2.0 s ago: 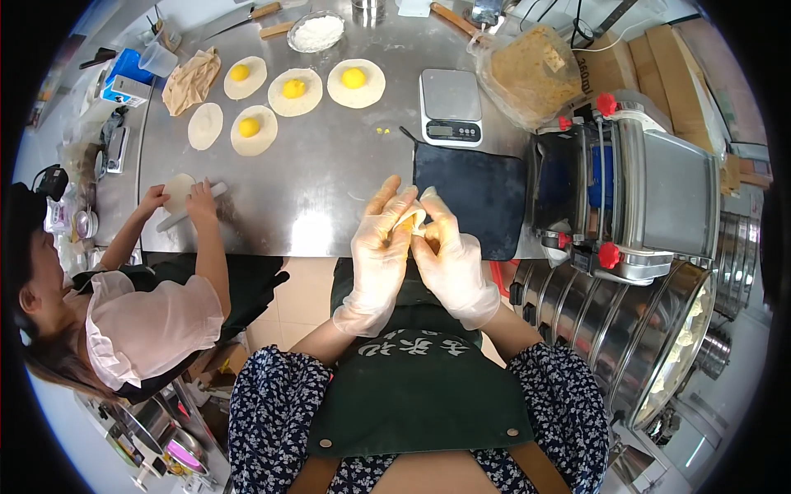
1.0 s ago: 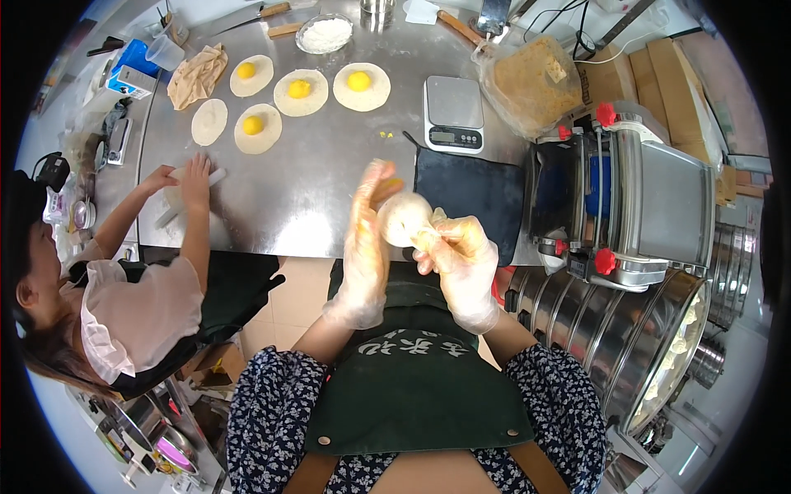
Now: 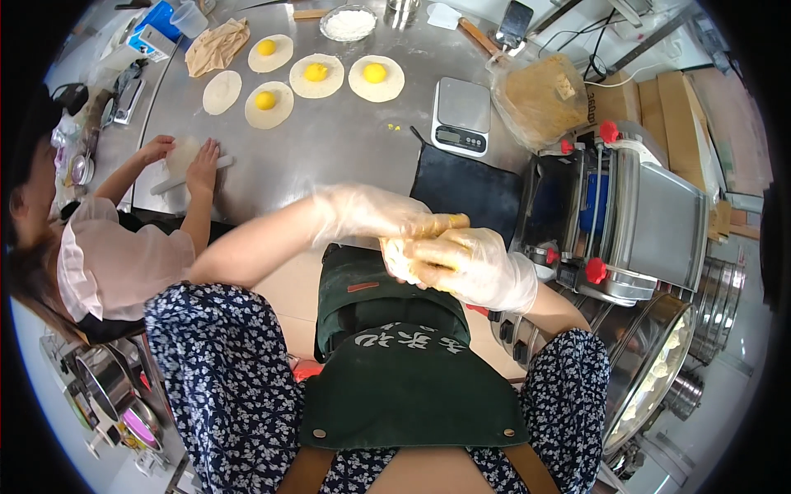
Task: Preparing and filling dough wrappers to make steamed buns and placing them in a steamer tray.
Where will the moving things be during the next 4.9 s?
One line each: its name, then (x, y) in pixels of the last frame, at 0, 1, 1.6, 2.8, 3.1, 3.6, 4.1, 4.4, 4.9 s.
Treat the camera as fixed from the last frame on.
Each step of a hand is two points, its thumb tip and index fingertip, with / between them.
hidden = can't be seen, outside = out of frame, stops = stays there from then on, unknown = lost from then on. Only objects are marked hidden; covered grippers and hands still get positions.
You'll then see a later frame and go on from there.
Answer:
pleated bun with yellow filling: (402, 257) (442, 255) (446, 251) (365, 208) stops
left hand: (455, 236)/(442, 264) (457, 187)/(464, 250) (436, 202)/(465, 234) (342, 209)/(340, 182) (337, 224)/(345, 190) (353, 218)/(350, 185) (339, 206)/(348, 185) (343, 209)/(347, 187) (339, 213)/(348, 195)
right hand: (431, 280)/(426, 270) (462, 266)/(455, 246) (456, 267)/(459, 251) (363, 236)/(392, 197) (390, 222)/(394, 197) (387, 214)/(388, 188) (386, 215)/(387, 191) (384, 214)/(382, 195) (392, 217)/(394, 192)

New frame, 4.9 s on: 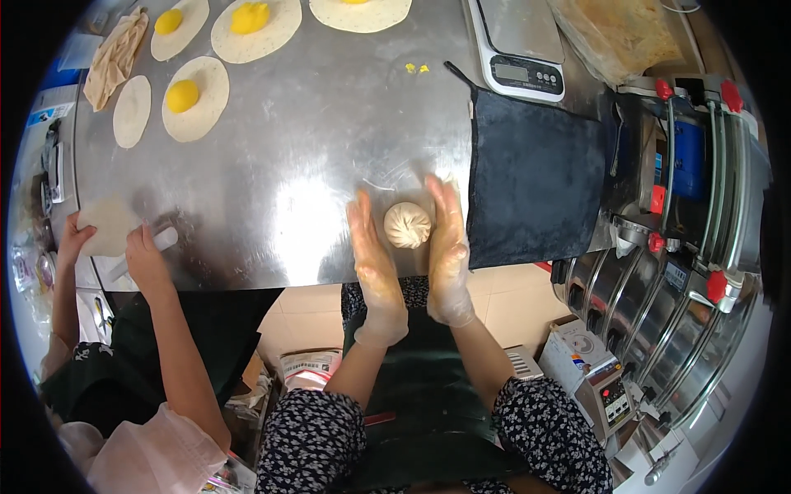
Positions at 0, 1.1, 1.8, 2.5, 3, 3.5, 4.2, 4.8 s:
pleated bun with yellow filling: (407, 225) (407, 225) (413, 224) (402, 226) (435, 214) (719, 358) (695, 328) (702, 336)
left hand: (369, 262)/(367, 200) (339, 229)/(310, 202) (433, 246)/(396, 216) (358, 237)/(331, 212) (365, 217)/(348, 196) (484, 147)/(474, 132) (465, 150)/(451, 133) (510, 201)/(500, 185)
right hand: (470, 253)/(443, 179) (420, 82)/(420, 63) (450, 239)/(449, 219) (424, 258)/(409, 199) (437, 241)/(429, 203) (705, 354)/(720, 336) (691, 327)/(693, 323) (683, 352)/(688, 351)

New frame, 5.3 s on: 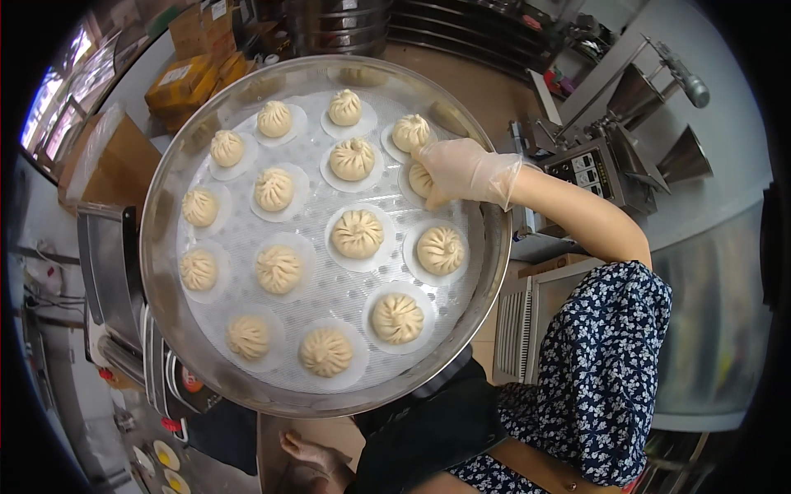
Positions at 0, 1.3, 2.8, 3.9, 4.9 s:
pleated bun on paper liner: (424, 180) (435, 194) stops
left hand: (283, 438)/(277, 433) (308, 422)/(299, 420) (314, 428)/(308, 421) stops
right hand: (436, 202)/(435, 180) (449, 216)/(427, 174) (437, 248)/(418, 232) (434, 138)/(432, 132) (417, 187)/(417, 185)

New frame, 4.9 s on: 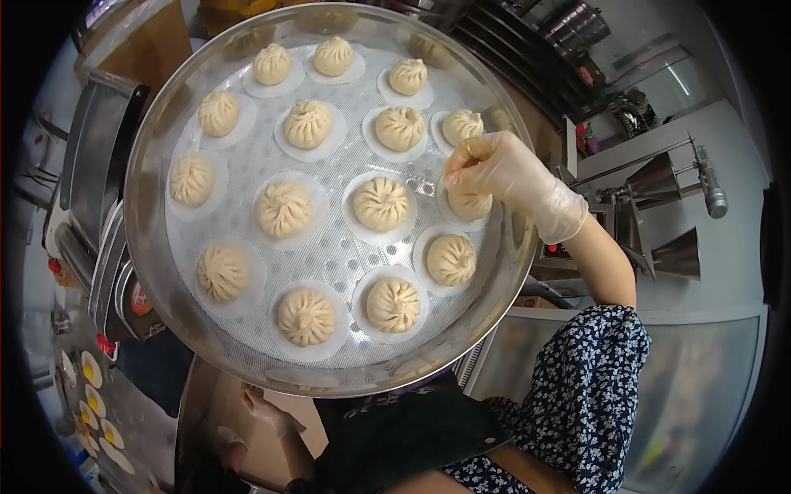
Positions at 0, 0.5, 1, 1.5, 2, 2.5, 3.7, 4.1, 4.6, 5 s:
pleated bun on paper liner: (470, 199) (470, 199) (470, 199) (470, 199) (423, 200) (473, 211) stops
left hand: (246, 387)/(243, 379) (248, 388)/(245, 380) (248, 390)/(247, 382) (249, 387)/(249, 380) (264, 399)/(263, 392) (261, 401)/(260, 394) (259, 393)/(258, 391) (226, 391)/(212, 378) (294, 389)/(266, 358) (358, 418)/(357, 383)
right hand: (450, 183)/(450, 182) (500, 137)/(494, 143) (561, 131)/(552, 129) (478, 195)/(471, 182) (424, 213)/(424, 204) (484, 114)/(481, 112) (497, 121)/(482, 111) (510, 109)/(516, 91) (488, 114)/(488, 94) (390, 19)/(373, 21)

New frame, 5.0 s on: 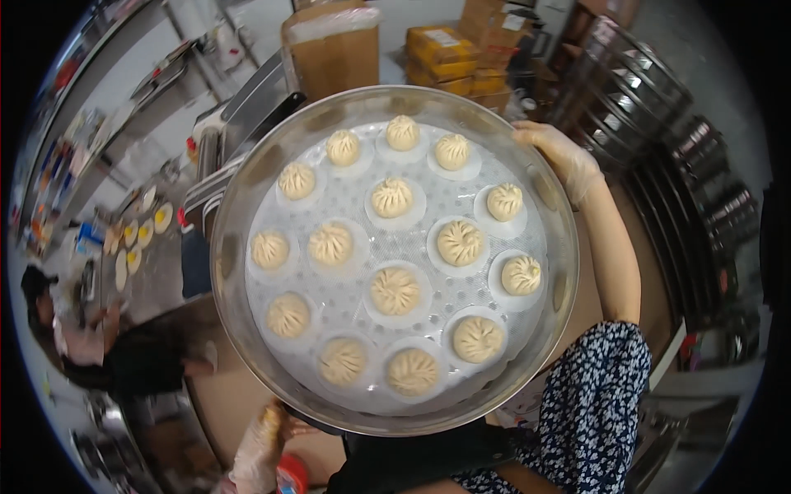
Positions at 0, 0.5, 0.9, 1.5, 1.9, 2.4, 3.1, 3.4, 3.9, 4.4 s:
round metal steamer tray: (395, 259) (387, 264) (376, 247) (471, 206) (489, 181) (512, 146) (539, 133) (536, 153) (537, 170) (551, 174)
left hand: (268, 405)/(299, 396) (280, 415)/(272, 398) (243, 400)/(248, 369) (240, 200)/(256, 208) (329, 129)/(333, 139) (411, 119)/(396, 127) (477, 112)/(467, 116) (487, 133)/(479, 136) (485, 154)/(479, 154) (502, 159)/(493, 160)
right hand: (507, 138)/(500, 136) (462, 107)/(444, 113) (476, 103)/(459, 106) (578, 173)/(583, 148) (589, 152)/(581, 149) (599, 173)/(594, 176) (600, 179)/(604, 196) (585, 202)/(588, 216) (575, 220)/(578, 232) (585, 229)/(586, 239)

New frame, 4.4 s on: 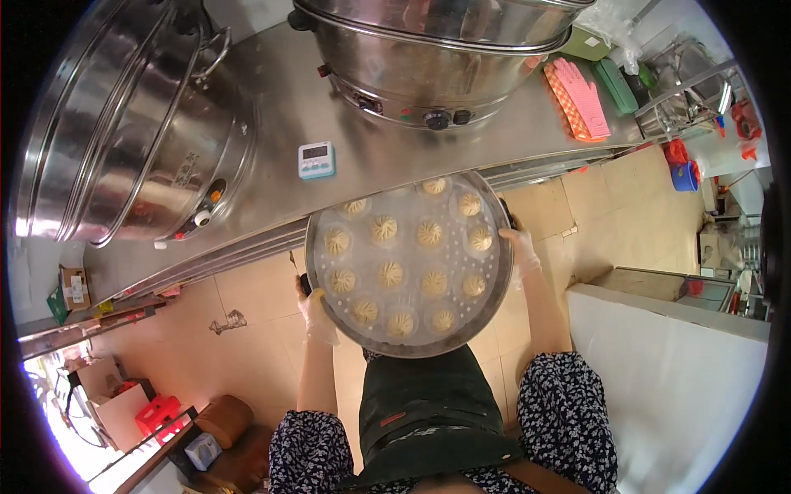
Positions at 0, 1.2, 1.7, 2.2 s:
round metal steamer tray: (409, 259) (486, 183) stops
left hand: (324, 294)/(299, 275) (421, 221)/(412, 216) (357, 365)/(352, 363) (366, 416)/(367, 406)
right hand: (503, 232)/(502, 215) (498, 277)/(496, 277) (457, 301)/(458, 295) (483, 197)/(481, 206)

